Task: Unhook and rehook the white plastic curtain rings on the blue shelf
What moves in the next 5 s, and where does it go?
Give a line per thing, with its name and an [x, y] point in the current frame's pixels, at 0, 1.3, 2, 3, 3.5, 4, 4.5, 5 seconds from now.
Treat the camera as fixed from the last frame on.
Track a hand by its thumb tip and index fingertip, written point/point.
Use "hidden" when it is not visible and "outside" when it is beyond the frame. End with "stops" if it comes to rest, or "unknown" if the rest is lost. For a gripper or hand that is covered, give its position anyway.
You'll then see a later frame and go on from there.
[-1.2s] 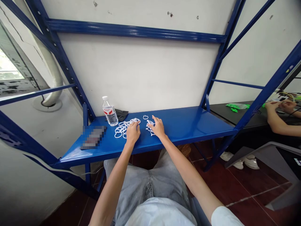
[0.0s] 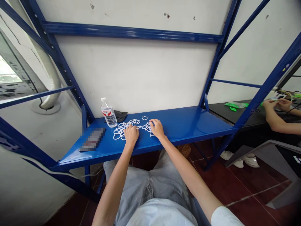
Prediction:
left hand: [137, 128]/[137, 128] [145, 128]/[144, 123] [145, 128]/[143, 126] [138, 132]/[143, 127] [137, 131]/[140, 127] [138, 128]/[143, 128] [144, 129]/[144, 124] [145, 129]/[145, 127]
right hand: [151, 122]/[148, 121] [146, 125]/[144, 127] [147, 125]/[144, 126] [153, 123]/[149, 120] [151, 124]/[147, 123] [146, 128]/[142, 124] [146, 126]/[143, 125] [146, 127]/[144, 127]

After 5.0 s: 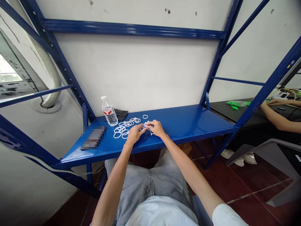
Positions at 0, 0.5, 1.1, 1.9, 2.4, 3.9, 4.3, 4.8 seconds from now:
white plastic curtain ring: [145, 116] [145, 116] [141, 116] [147, 123] [146, 124] hidden hidden hidden
left hand: [146, 128]/[145, 126] [141, 120]/[142, 118] [138, 118]/[140, 118] [145, 125]/[146, 120] [148, 126]/[147, 124] [142, 128]/[146, 125] [147, 130]/[149, 125] [146, 127]/[147, 131]
right hand: [146, 126]/[145, 125] [153, 120]/[151, 119] [154, 120]/[151, 119] [149, 121]/[149, 120] [150, 122]/[149, 124] [143, 127]/[147, 131] [146, 125]/[147, 129] [147, 124]/[148, 129]

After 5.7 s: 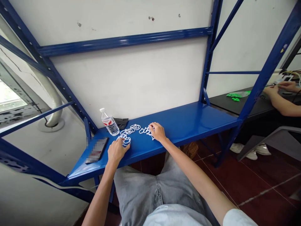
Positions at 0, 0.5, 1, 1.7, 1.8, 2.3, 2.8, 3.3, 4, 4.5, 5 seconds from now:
white plastic curtain ring: [126, 143] [142, 135] [144, 135] hidden hidden hidden hidden hidden hidden hidden hidden
left hand: [128, 144]/[124, 141] [143, 136]/[142, 132] [145, 137]/[144, 134] [144, 135]/[142, 130] [135, 135]/[134, 131] [121, 136]/[122, 136] [142, 133]/[144, 133] [143, 135]/[144, 133] [144, 131]/[145, 131] [132, 131]/[133, 130] [143, 136]/[144, 130]
right hand: [151, 126]/[149, 128] [146, 131]/[143, 131] [147, 131]/[146, 133] [148, 128]/[147, 129] [150, 126]/[148, 126] [151, 126]/[148, 126] [147, 128]/[145, 126] [147, 128]/[147, 130] [147, 134]/[143, 130] [151, 128]/[146, 128] [152, 129]/[147, 130]

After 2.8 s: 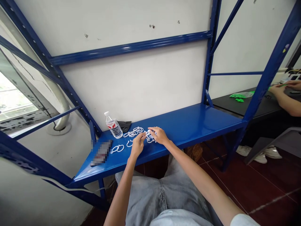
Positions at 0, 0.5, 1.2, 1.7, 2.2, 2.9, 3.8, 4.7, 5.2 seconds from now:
white plastic curtain ring: [130, 144] [130, 144] [130, 144] [130, 144] [130, 144] [130, 144] hidden [145, 138] [145, 139]
left hand: [144, 136]/[147, 135] [145, 138]/[146, 135] [146, 134]/[148, 134] [135, 134]/[135, 133] [146, 138]/[147, 133] [143, 139]/[147, 138] [134, 140]/[128, 138] [146, 141]/[146, 134] [146, 141]/[146, 135]
right hand: [149, 131]/[147, 129] [150, 131]/[149, 133] [149, 136]/[146, 132] [153, 131]/[149, 131] [154, 131]/[149, 132] [145, 140]/[145, 134] [148, 132]/[148, 126] [147, 135]/[147, 136] [148, 135]/[148, 137]

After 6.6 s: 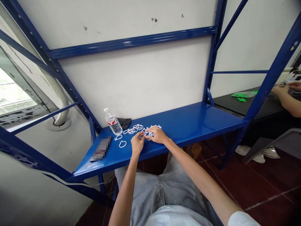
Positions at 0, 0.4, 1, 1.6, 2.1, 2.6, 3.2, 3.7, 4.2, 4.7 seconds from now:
white plastic curtain ring: [123, 144] [123, 144] [123, 144] [131, 138] [142, 138] [143, 138] [144, 138] hidden hidden hidden
white plastic curtain ring: hidden hidden hidden hidden hidden hidden hidden hidden [135, 133] [143, 136]
left hand: [145, 136]/[145, 133] [145, 135]/[146, 135] [144, 135]/[145, 135] [135, 137]/[133, 133] [145, 138]/[144, 132] [147, 138]/[146, 133] [147, 138]/[146, 133] [133, 132]/[132, 130] [138, 133]/[139, 133] [145, 136]/[146, 136]
right hand: [145, 137]/[144, 131] [147, 135]/[144, 131] [147, 135]/[145, 130] [147, 134]/[146, 130] [147, 136]/[146, 136] [148, 134]/[147, 136] [148, 134]/[148, 136] [151, 130]/[151, 131] [147, 132]/[146, 127] [147, 136]/[146, 132]

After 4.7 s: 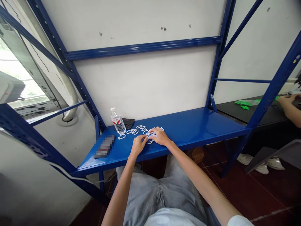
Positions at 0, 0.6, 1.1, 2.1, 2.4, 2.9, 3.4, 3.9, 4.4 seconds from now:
white plastic curtain ring: hidden hidden [135, 132] [146, 139] [147, 140] [147, 140] hidden hidden hidden
left hand: [148, 137]/[148, 137] [147, 137]/[148, 138] [138, 134]/[137, 134] [148, 141]/[148, 136] [151, 141]/[149, 138] [150, 141]/[148, 139] [140, 135]/[139, 131] [122, 139]/[123, 139] [140, 135]/[143, 132]
right hand: [150, 137]/[149, 133] [149, 137]/[151, 133] [149, 133]/[152, 132] [150, 135]/[150, 136] [150, 136]/[150, 137] [150, 137]/[150, 138] [152, 132]/[151, 133] [154, 131]/[151, 130] [149, 136]/[148, 128]

